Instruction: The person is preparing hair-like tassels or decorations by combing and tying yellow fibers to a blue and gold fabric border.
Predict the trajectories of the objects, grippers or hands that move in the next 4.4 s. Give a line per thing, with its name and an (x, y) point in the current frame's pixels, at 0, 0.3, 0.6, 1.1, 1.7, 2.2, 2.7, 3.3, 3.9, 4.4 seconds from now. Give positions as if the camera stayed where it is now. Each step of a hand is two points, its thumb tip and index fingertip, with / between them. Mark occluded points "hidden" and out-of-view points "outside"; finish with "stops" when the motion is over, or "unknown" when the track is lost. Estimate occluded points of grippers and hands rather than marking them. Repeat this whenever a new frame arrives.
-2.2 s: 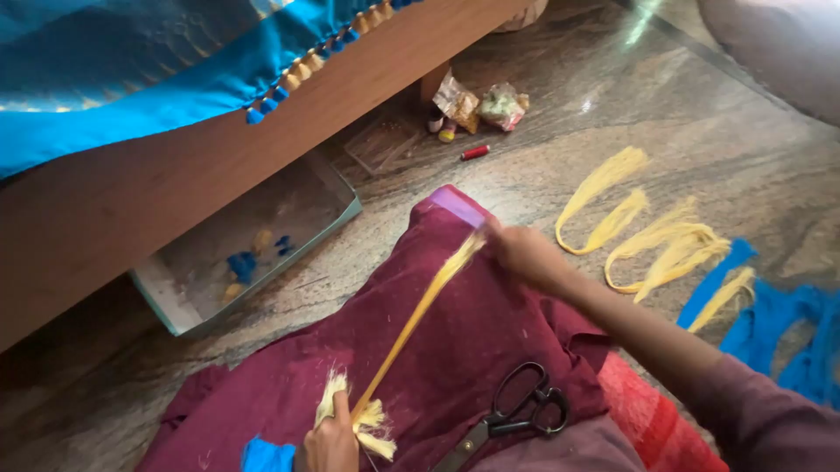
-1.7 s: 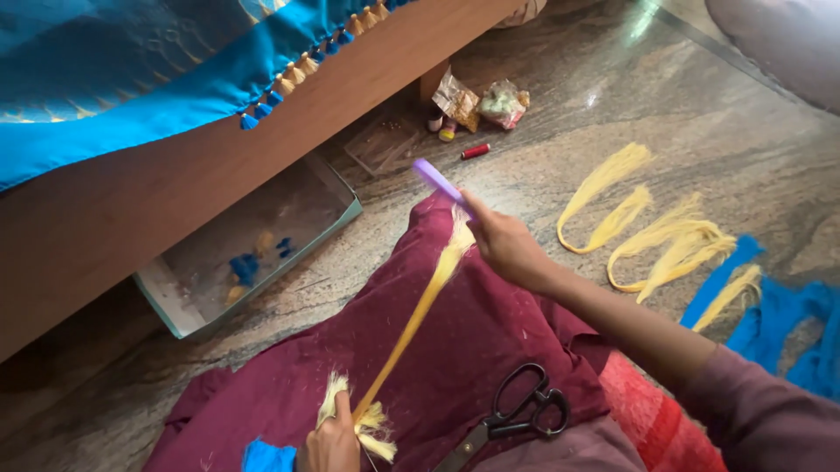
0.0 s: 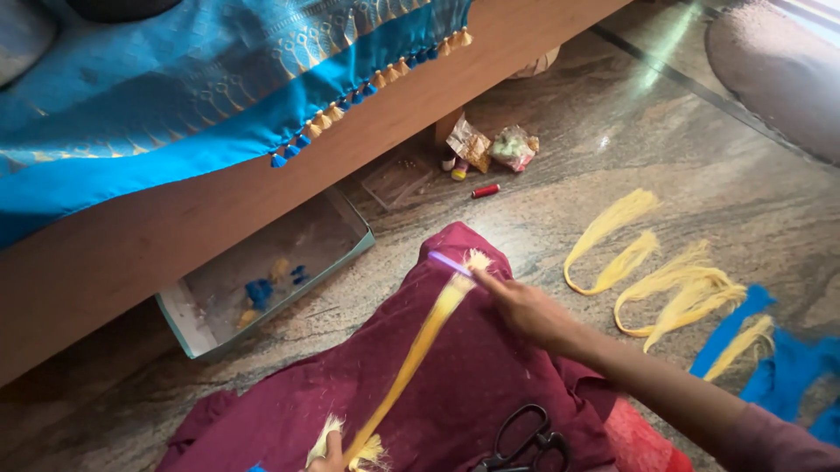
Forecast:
purple comb: (462, 270) (460, 264) (456, 248) (460, 243) (477, 219) (435, 307) (408, 373) (469, 278) (505, 245) (511, 298)
right hand: (498, 286)/(483, 253) (486, 289)/(473, 249) (474, 274)/(465, 239) (479, 278)/(475, 256) (489, 258)/(486, 223) (489, 300)/(458, 283) (465, 358)/(416, 352) (527, 289)/(497, 268) (529, 273)/(510, 247) (542, 309)/(522, 275)

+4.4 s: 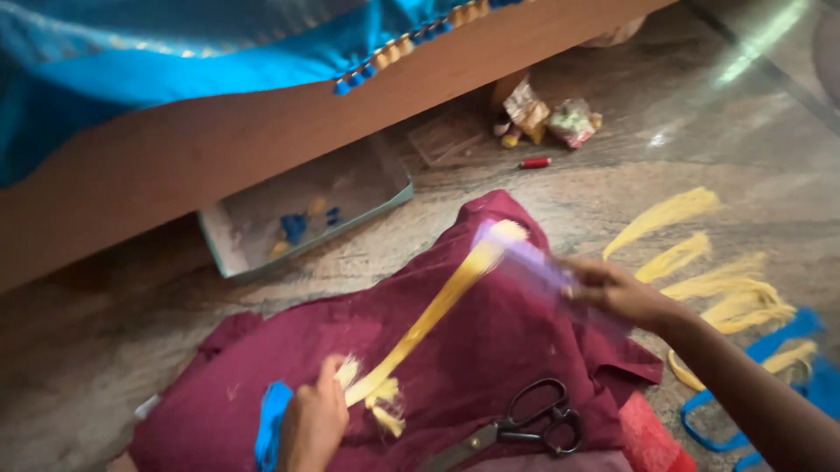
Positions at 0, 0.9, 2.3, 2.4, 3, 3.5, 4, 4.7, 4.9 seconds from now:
purple comb: (541, 271) (513, 384) stops
long yellow fiber bundle: (417, 332) (348, 375) (327, 429) (326, 419) (321, 424) (301, 455) (301, 469) (313, 435) (324, 430)
long metal needle: hidden (355, 261) (355, 261) (355, 261) (355, 261) (355, 261) (379, 282) (421, 317) (428, 321)
left hand: (338, 386)/(340, 363) (249, 397)/(239, 374) (439, 322)/(438, 332) (442, 329)/(433, 334) (422, 342)/(420, 340) (373, 330)/(372, 323) (363, 335)/(363, 328) (402, 330)/(407, 327) (411, 336)/(415, 331)
right hand: (570, 287)/(555, 251) (467, 328)/(461, 330) (445, 340)/(436, 348) (447, 339)/(434, 343) (441, 336)/(434, 339) (386, 271)/(380, 268) (374, 273)/(371, 268) (431, 317)/(429, 318) (435, 320)/(435, 324)

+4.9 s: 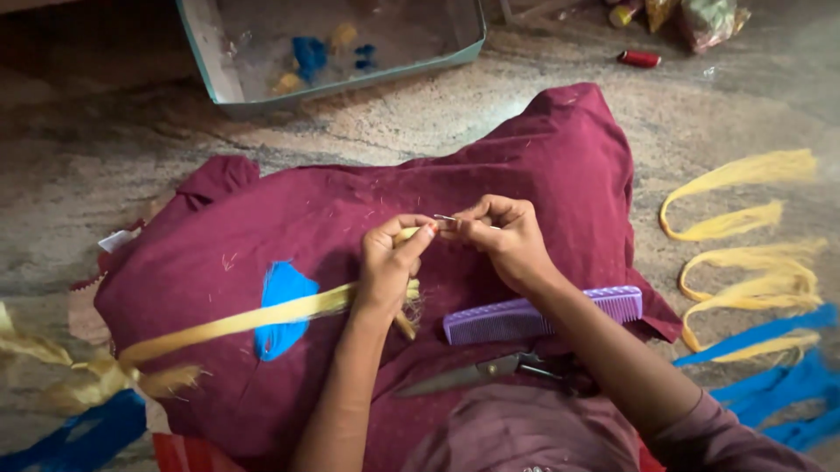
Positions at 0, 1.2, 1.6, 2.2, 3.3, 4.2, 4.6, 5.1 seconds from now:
long metal needle: (457, 220) (431, 217) (414, 216) (411, 214) hidden hidden hidden hidden
left hand: (429, 230)/(434, 226) (408, 217)/(413, 216) (392, 214)/(395, 211) (386, 211)/(392, 212) (380, 202)/(406, 216) (394, 206)/(404, 195) (410, 212)/(415, 197) (417, 214)/(420, 193)
right hand: (463, 221)/(461, 224) (442, 211)/(445, 224) (425, 212)/(426, 224) (418, 217)/(419, 229) (434, 210)/(430, 201) (467, 199)/(463, 185) (444, 236)/(434, 233) (432, 230)/(426, 230)

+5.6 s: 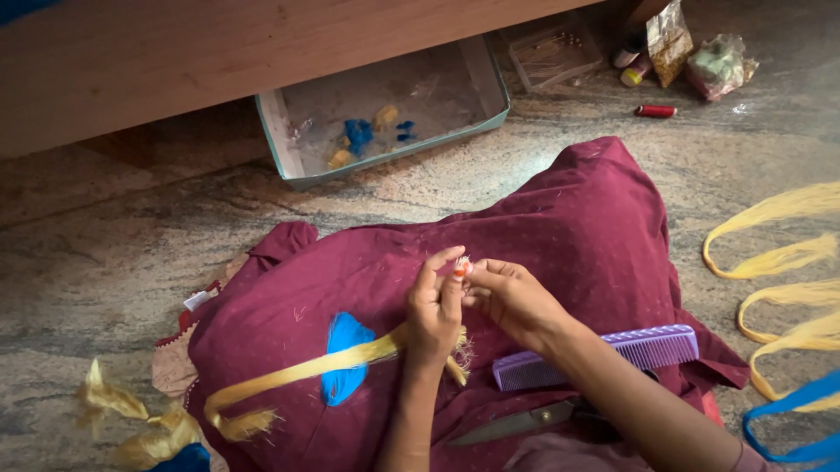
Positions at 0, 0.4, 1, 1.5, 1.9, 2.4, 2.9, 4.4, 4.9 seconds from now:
long metal needle: hidden hidden (472, 289) hidden hidden hidden hidden (486, 263) (505, 265)
left hand: (455, 269)/(458, 251) (450, 268)/(457, 250) (441, 268)/(450, 251) (447, 267)/(454, 252) (447, 266)/(456, 252) (429, 275)/(456, 247) (478, 286)/(476, 268) (453, 273)/(459, 269) (463, 280)/(467, 278)
right hand: (469, 268)/(463, 275) (469, 274)/(460, 276) (489, 261)/(482, 257) (472, 269)/(468, 282) (470, 269)/(466, 277) (487, 275)/(475, 255) (487, 306)/(482, 310) (494, 268)/(488, 264) (492, 271)/(489, 269)

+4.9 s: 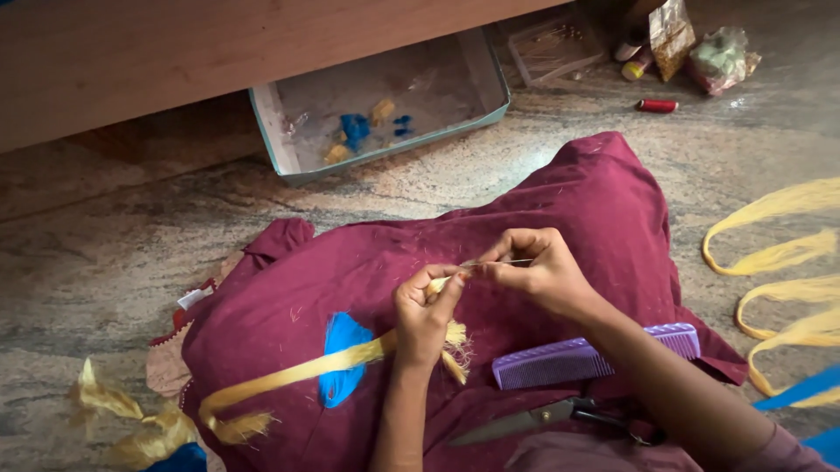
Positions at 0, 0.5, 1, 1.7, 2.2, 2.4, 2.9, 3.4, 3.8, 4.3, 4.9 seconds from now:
long metal needle: (503, 262) (489, 268) (483, 280) (481, 278) (505, 214) (472, 229) hidden hidden hidden (489, 241) (490, 274)
left hand: (460, 277)/(465, 275) (443, 274)/(448, 271) (436, 271)/(439, 268) (435, 269)/(441, 268) (410, 271)/(425, 230) (428, 285)/(432, 227) (487, 298)/(462, 269) (497, 319)/(488, 306) (487, 303)/(483, 295) (454, 287)/(455, 276) (456, 283)/(462, 282)
right hand: (490, 268)/(487, 266) (476, 271)/(475, 271) (469, 277)/(468, 276) (469, 279)/(469, 279) (512, 237)/(496, 220) (476, 295)/(455, 244) (485, 313)/(462, 313) (496, 314)/(493, 320) (495, 297)/(488, 298) (503, 255)/(489, 246) (490, 276)/(497, 280)

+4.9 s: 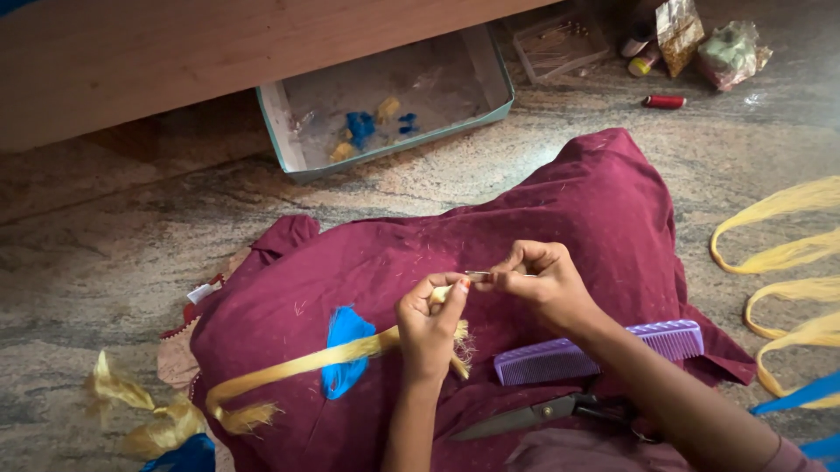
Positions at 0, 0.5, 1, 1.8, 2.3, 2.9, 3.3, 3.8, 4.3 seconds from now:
long yellow fiber bundle: (349, 351) (347, 350) (346, 354) (345, 360) (348, 363) (357, 342) (357, 351) (365, 341) (363, 342)
long metal needle: (496, 274) (486, 274) (475, 275) (491, 306) (500, 298) (528, 299) (533, 285) (533, 274) hidden
left hand: (463, 283)/(468, 282) (459, 279)/(464, 276) (444, 273)/(450, 271) (463, 277)/(466, 276) (431, 254)/(480, 268) (516, 286)/(507, 263) (517, 253)/(520, 254) (520, 243)/(527, 237) (548, 271)/(528, 259)
right hand: (496, 276)/(504, 280) (492, 274)/(498, 279) (480, 275)/(487, 284) (486, 277)/(480, 266) (498, 265)/(498, 263) (519, 258)/(512, 266) (539, 259)/(527, 242) (536, 249)/(526, 254) (537, 258)/(530, 259)

